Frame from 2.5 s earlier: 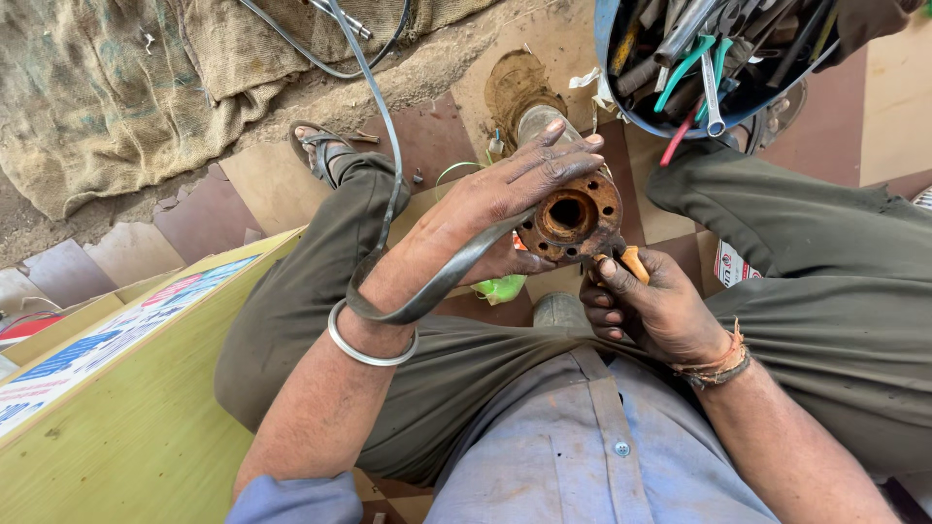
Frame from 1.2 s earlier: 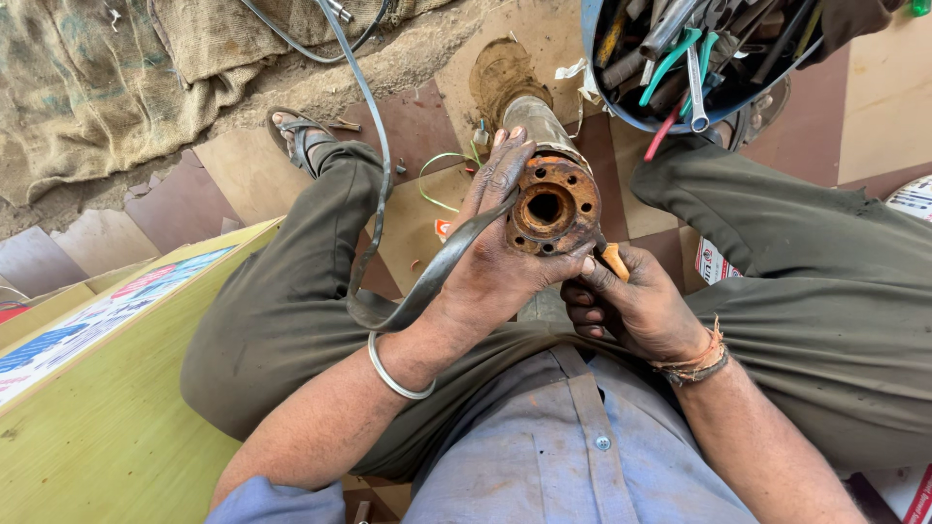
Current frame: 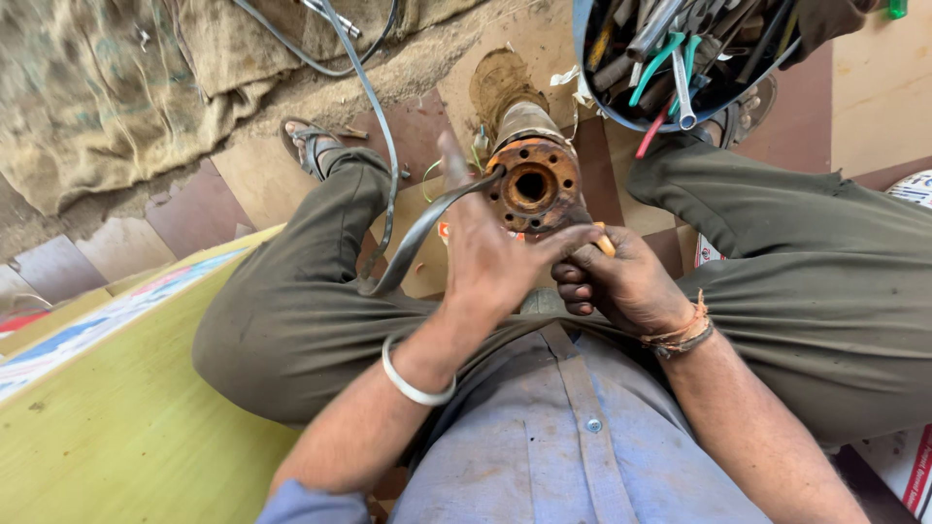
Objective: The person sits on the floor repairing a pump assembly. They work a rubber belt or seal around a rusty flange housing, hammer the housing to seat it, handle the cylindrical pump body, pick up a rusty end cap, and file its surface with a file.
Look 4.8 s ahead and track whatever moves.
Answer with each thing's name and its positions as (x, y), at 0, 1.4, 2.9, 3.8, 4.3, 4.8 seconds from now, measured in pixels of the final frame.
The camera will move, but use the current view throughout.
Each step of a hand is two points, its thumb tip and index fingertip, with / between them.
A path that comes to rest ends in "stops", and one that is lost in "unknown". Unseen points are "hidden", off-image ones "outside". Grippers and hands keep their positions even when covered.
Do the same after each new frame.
cylindrical pump body with rusty flange: (530, 160) (618, 142) (539, 148) (540, 156) (547, 169) (556, 167)
flat black power cable: (382, 284) (385, 250) (380, 248) (386, 261) (374, 257) (371, 242)
left hand: (582, 232)/(458, 140) (667, 194)/(630, 59) (595, 185)/(501, 124) (597, 180)/(498, 124) (579, 205)/(502, 135) (590, 193)/(500, 121)
right hand: (569, 244)/(565, 251) (568, 238)/(565, 246) (570, 237)/(574, 248) (575, 232)/(577, 246) (582, 244)/(558, 252) (570, 246)/(583, 264)

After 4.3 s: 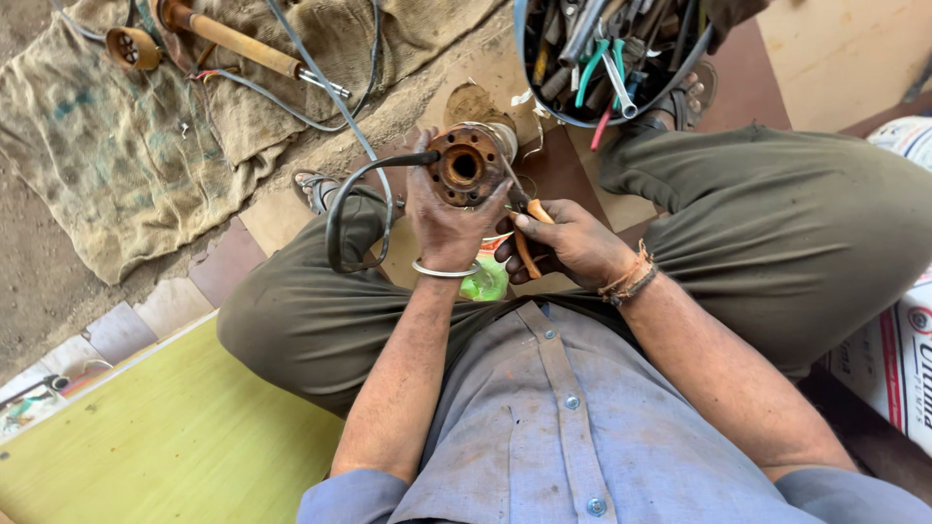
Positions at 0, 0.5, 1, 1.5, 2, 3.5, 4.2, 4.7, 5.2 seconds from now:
orange-handled pliers: (526, 217) (529, 208) (527, 210) (527, 207) (535, 202) (493, 245) (491, 222) (494, 226) (482, 231)
flat black power cable: (335, 247) (320, 233) (343, 247) (362, 243) (381, 255) (385, 263) (390, 261) stops
left hand: (510, 183)/(428, 133) (514, 170)/(425, 121) (512, 169)/(437, 121) (493, 194)/(415, 160) (458, 173)/(444, 163) (449, 156)/(455, 151) (445, 163)/(453, 168) (521, 261)/(524, 246) (504, 242)/(504, 222)
right hand: (520, 217)/(504, 231) (505, 218)/(522, 234) (507, 219)/(519, 230) (509, 218)/(522, 224) (527, 210)/(532, 222) (486, 238)/(478, 249) (483, 210)/(477, 223) (483, 213)/(482, 228) (466, 218)/(465, 234)

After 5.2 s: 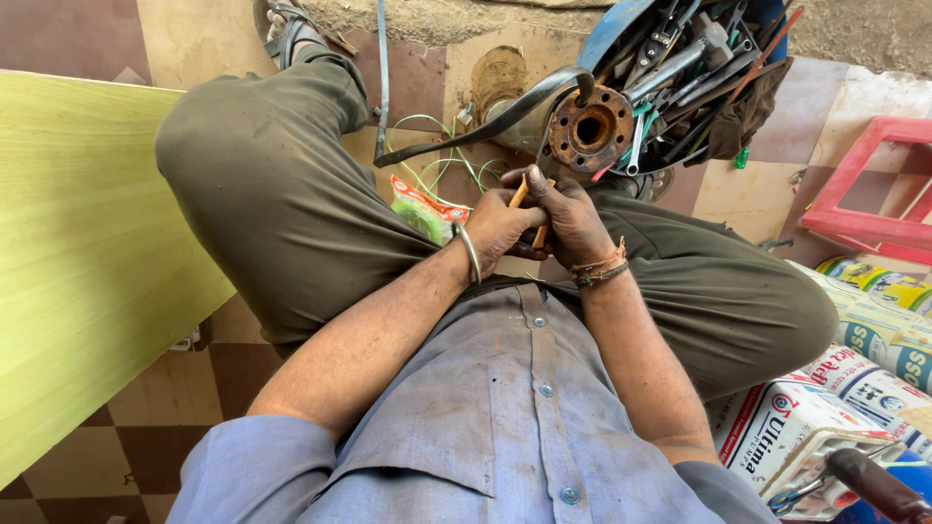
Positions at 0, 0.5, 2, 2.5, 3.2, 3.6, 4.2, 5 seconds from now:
orange-handled pliers: (532, 192) (543, 186) (549, 180) (547, 188) (536, 186) stops
flat black power cable: (390, 159) (390, 159) (390, 159) (390, 159) (390, 159) (417, 135) (446, 17) (394, 106)
left hand: (548, 214)/(549, 197) (573, 190)/(558, 211) (579, 201)/(563, 209) (578, 210)/(563, 210) (560, 216)/(547, 208) stops
right hand: (534, 172)/(512, 185) (588, 188)/(637, 136) (547, 144)/(602, 75) (593, 155)/(743, 49) (628, 135)/(753, 27) (633, 70)/(605, 98) outside/(697, 55) (844, 43)/(835, 50)

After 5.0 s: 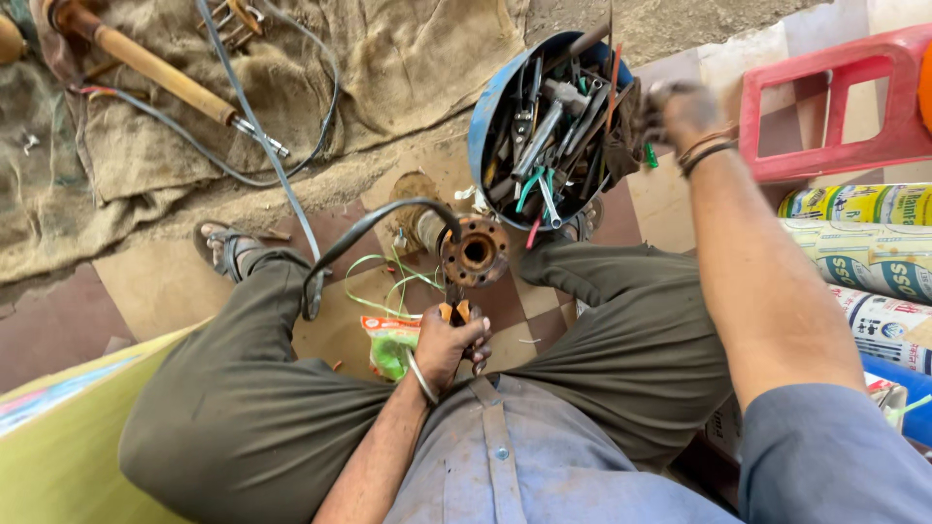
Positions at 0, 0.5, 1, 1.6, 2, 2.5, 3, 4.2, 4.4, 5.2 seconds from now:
small sledge hammer: (550, 124) (554, 113) (587, 124) (568, 274) (540, 270) (539, 265) (512, 303) (537, 317) (533, 310) (547, 263)
right hand: (647, 84)/(643, 90) (516, 122)/(545, 133) (579, 106)/(586, 118) (561, 305)/(542, 306) (525, 286)/(522, 297) (526, 283)/(522, 297) (505, 327)/(501, 335) (524, 347)/(523, 350) (522, 338)/(528, 350) (536, 285)/(525, 297)

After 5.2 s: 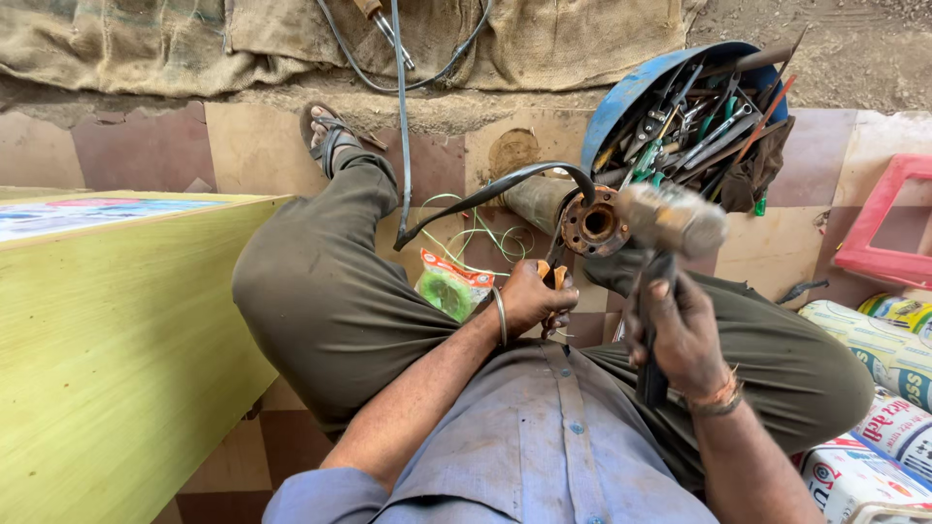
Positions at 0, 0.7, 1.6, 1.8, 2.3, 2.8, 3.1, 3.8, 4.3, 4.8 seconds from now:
small sledge hammer: (661, 266) (642, 233) (653, 297) (631, 304) (630, 305) (634, 292) (654, 285) (653, 293) (637, 295) (634, 297)
left hand: (577, 295)/(562, 290) (576, 298)/(563, 291) (579, 296)/(566, 288) (578, 297)/(565, 288) (576, 293)/(563, 288) (579, 292)/(565, 289) (566, 268)/(567, 280) (556, 263)/(557, 282) stops
right hand: (657, 282)/(635, 290) (632, 242)/(619, 255) (646, 311)/(630, 318) (627, 320)/(612, 331) (620, 315)/(615, 329) (628, 311)/(614, 317) (653, 300)/(630, 309) (658, 311)/(631, 317) (644, 315)/(620, 323) (643, 319)/(619, 325)

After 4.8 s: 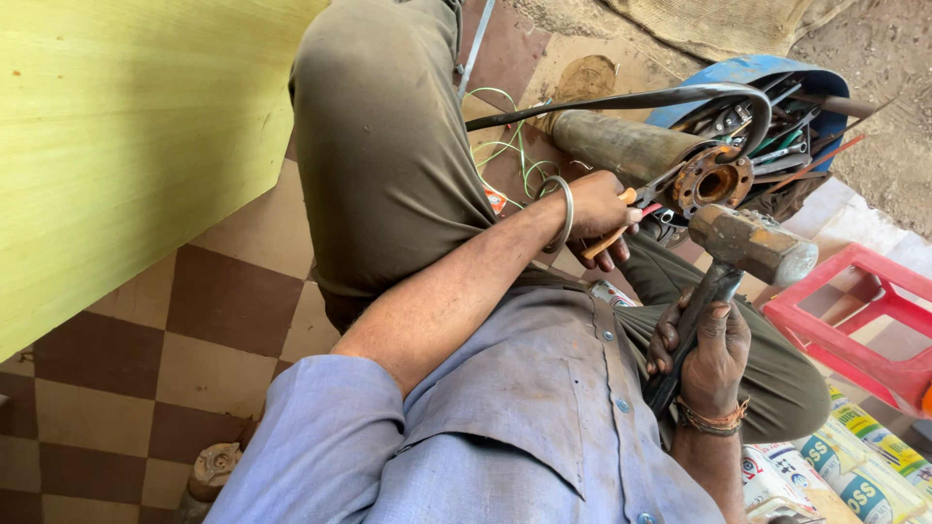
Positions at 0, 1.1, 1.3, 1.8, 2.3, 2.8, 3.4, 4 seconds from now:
orange-handled pliers: (629, 204) (633, 190) (634, 190) (639, 192) (635, 190) (633, 190) (629, 192) (567, 176)
small sledge hammer: (724, 281) (711, 256) (708, 252) (793, 230) (781, 201) (797, 240) (819, 212) (773, 161)
left hand: (640, 213)/(630, 233) (630, 227)/(613, 216) (631, 228)/(615, 217) (632, 228)/(615, 221) (630, 227)/(615, 220) (631, 226)/(615, 217) (634, 224)/(618, 217) (578, 188)/(564, 196)
right hand: (727, 305)/(685, 302) (702, 275)/(673, 282) (702, 269)/(674, 279) (790, 248)/(742, 250) (769, 214)/(726, 226) (792, 253)/(747, 254) (812, 217)/(773, 225) (727, 184)/(741, 158)

